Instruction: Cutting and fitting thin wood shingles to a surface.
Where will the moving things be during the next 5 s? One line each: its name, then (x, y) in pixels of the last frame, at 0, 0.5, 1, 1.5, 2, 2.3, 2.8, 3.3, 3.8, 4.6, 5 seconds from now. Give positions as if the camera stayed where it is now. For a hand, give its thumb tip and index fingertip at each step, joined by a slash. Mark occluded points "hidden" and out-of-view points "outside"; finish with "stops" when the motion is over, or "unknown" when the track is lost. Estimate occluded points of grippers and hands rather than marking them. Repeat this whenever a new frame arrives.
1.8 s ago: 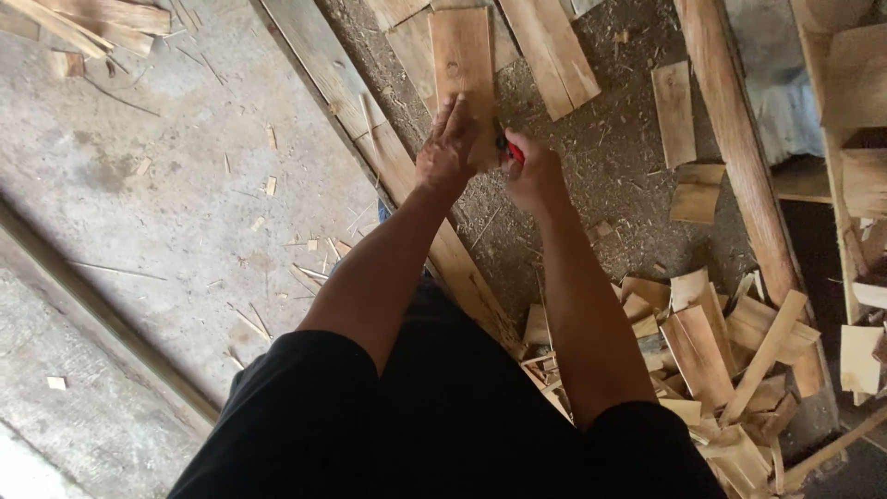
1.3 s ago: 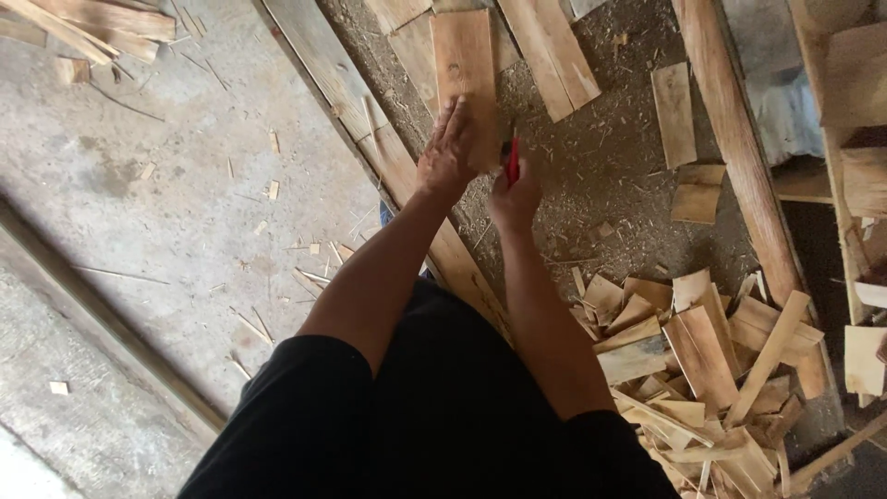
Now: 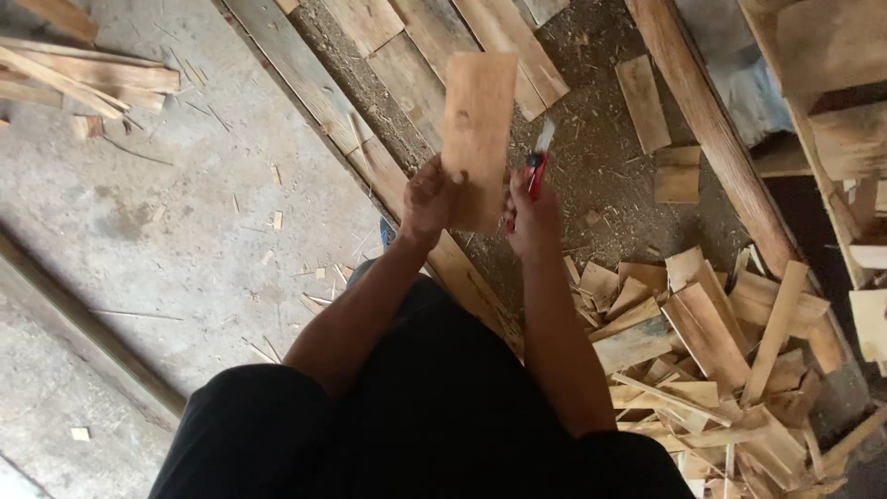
tan wood shingle with a knot: (478, 139) (501, 158) (519, 175) (505, 166) (502, 186) (485, 171) (479, 170) stops
red utility knife: (536, 171) (549, 170) (568, 183) (559, 191) (544, 199) (544, 183) (513, 174) (513, 177) (516, 195) (514, 233) (509, 266)
left hand: (462, 175)/(461, 154) (473, 195)/(482, 166) (492, 205)/(501, 184) (487, 200)/(489, 182) (473, 222)/(471, 189) (477, 223)/(460, 168) (476, 227)/(488, 205) (473, 236)/(488, 204) (469, 232)/(490, 200) (472, 234)/(492, 200) (464, 234)/(490, 202)
right hand: (514, 177)/(513, 184) (527, 179)/(514, 161) (550, 188)/(525, 173) (538, 195)/(521, 188) (523, 202)/(522, 210) (526, 188)/(526, 189) (511, 185)/(517, 153) (515, 186)/(517, 158) (519, 204)/(517, 178) (512, 244)/(513, 215) (508, 272)/(511, 248)

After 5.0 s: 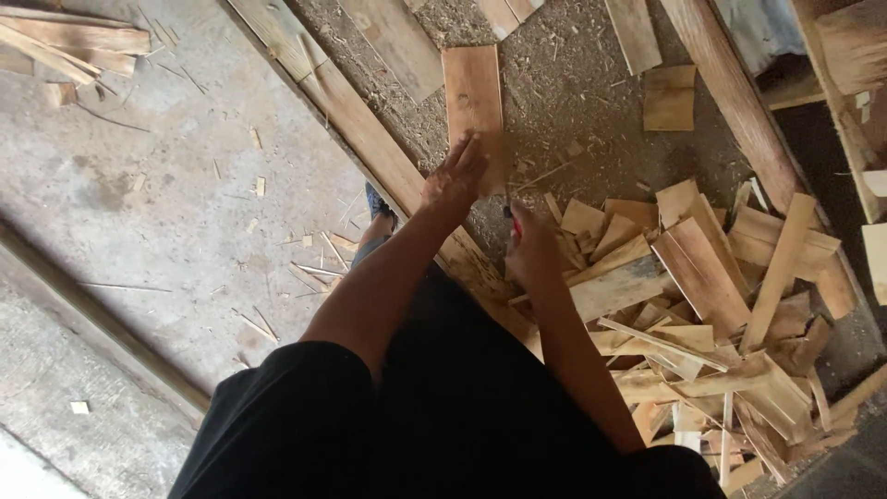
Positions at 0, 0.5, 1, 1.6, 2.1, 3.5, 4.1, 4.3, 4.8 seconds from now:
red utility knife: (513, 222) (521, 233) (514, 162) (533, 180) (514, 202) (514, 230) (519, 202) (515, 202) (517, 231)
thin wood sliver: hidden hidden hidden (537, 100) (544, 116) stops
left hand: (465, 193)/(490, 156) (469, 200)/(489, 161) (469, 200)/(490, 166) (462, 195)/(493, 162) (473, 198)/(498, 176) (476, 196)/(496, 169) stops
right hand: (512, 228)/(513, 203) (518, 242)/(520, 211) (513, 170)/(515, 141) (524, 193)/(535, 159) (519, 219)/(521, 186) (511, 237)/(512, 211) (520, 213)/(525, 180) (518, 218)/(521, 185) (516, 236)/(518, 212)

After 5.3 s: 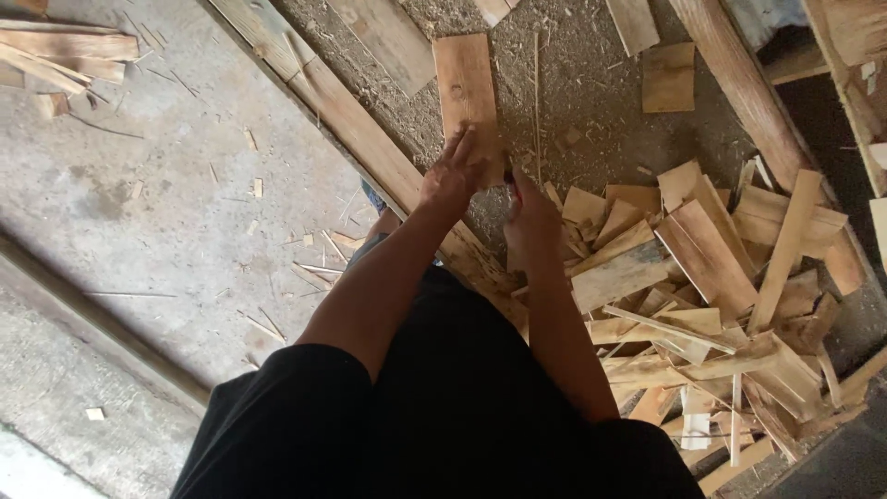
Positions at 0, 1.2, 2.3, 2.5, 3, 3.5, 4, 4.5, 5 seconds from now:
tan wood shingle with a knot: (468, 109) (467, 113) (475, 120) (481, 124) (484, 148) (485, 180) (476, 108) (476, 53) (476, 47)
red utility knife: (511, 184) (573, 153) (608, 181) (617, 185) (598, 216) stops
left hand: (454, 186)/(493, 166) (467, 193)/(486, 164) (449, 164)/(441, 147) (460, 173)/(447, 161) (475, 188)/(471, 181) (478, 234)/(477, 226) (445, 165)/(449, 158) (389, 33)/(411, 21) (400, 46)/(418, 28)
right hand: (515, 201)/(520, 167) (538, 174)/(550, 167) (502, 211)/(522, 185) (496, 210)/(522, 179) (479, 213)/(514, 177) (465, 242)/(511, 222) (472, 183)/(530, 143) (507, 112)/(529, 92) (513, 99)/(531, 69)

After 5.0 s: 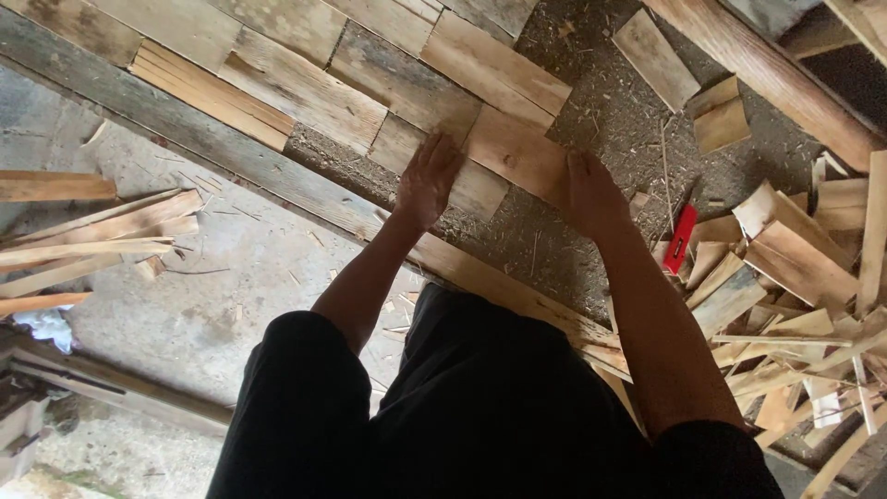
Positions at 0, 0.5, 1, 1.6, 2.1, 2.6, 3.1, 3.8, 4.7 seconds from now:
left hand: (451, 171)/(462, 151) (444, 166)/(462, 148) (460, 168)/(465, 148) (473, 171)/(471, 148) (472, 171)/(471, 146) (470, 201)/(465, 203) (504, 295)/(515, 283) (510, 328)/(520, 316) (545, 347)/(549, 335)
right hand: (566, 183)/(574, 151) (562, 195)/(575, 158) (567, 192)/(576, 161) (576, 220)/(597, 183) (572, 226)/(586, 191) (570, 261)/(595, 227) (588, 309)/(610, 289) (655, 350)/(702, 345) (750, 332)/(804, 299)

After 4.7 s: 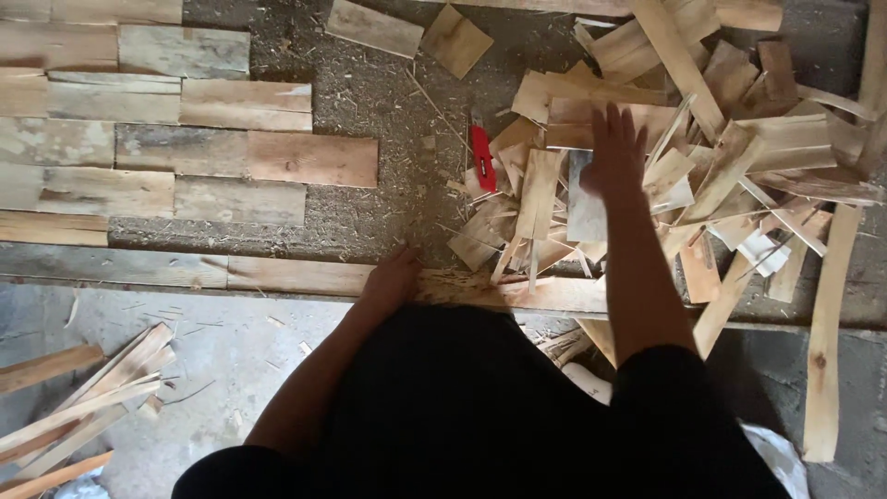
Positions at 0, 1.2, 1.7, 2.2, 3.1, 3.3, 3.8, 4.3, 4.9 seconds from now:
pale wood shingle with a crack: (575, 91) (574, 108) (688, 65) (627, 81) (434, 145) (421, 144) (376, 195) (362, 200) (377, 193)
left hand: (416, 281)/(416, 270) (415, 277)/(412, 260) (413, 281)/(419, 255) (426, 238)/(422, 228) (425, 201)/(426, 187) (416, 202)/(416, 189) (371, 223)/(369, 227) (355, 230)/(352, 226) (355, 213)/(360, 218)
right hand: (592, 165)/(602, 105) (611, 133)/(616, 103) (729, 83)/(732, 68) (616, 129)/(614, 113) (465, 195)/(459, 190) (454, 201)/(448, 195) (422, 211)/(415, 190) (407, 210)/(408, 211) (407, 194)/(407, 183)

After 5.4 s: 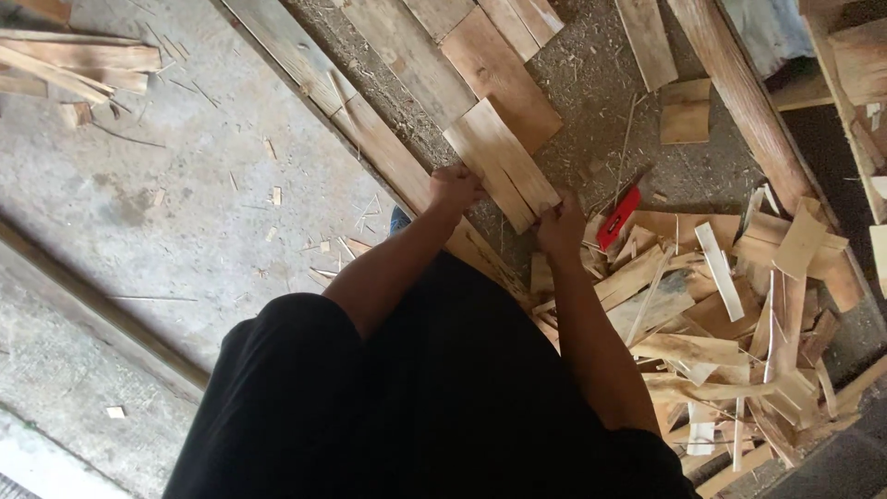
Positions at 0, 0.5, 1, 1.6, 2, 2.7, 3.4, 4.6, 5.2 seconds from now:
red utility knife: (619, 218) (619, 218) (622, 207) (633, 237) (625, 233) (595, 239) (604, 197) (613, 255) (614, 236)
pale wood shingle with a crack: (502, 165) (515, 152) (536, 176) (554, 188) (553, 207) (548, 166) (556, 195) (577, 172) (581, 176)
left hand: (481, 174)/(478, 184) (500, 180)/(499, 163) (513, 189)/(515, 166) (529, 204)/(531, 183) (528, 219)/(532, 205) (523, 178)/(521, 158) (536, 205)/(542, 192) (558, 180)/(562, 151) (548, 204)/(571, 177)
right hand: (546, 204)/(552, 191) (541, 213)/(545, 211) (601, 237)/(628, 203) (639, 240)/(648, 233) (614, 233)/(628, 231) (587, 247)/(612, 235) (590, 206)/(614, 204) (615, 258)/(636, 246) (611, 242)/(641, 223)

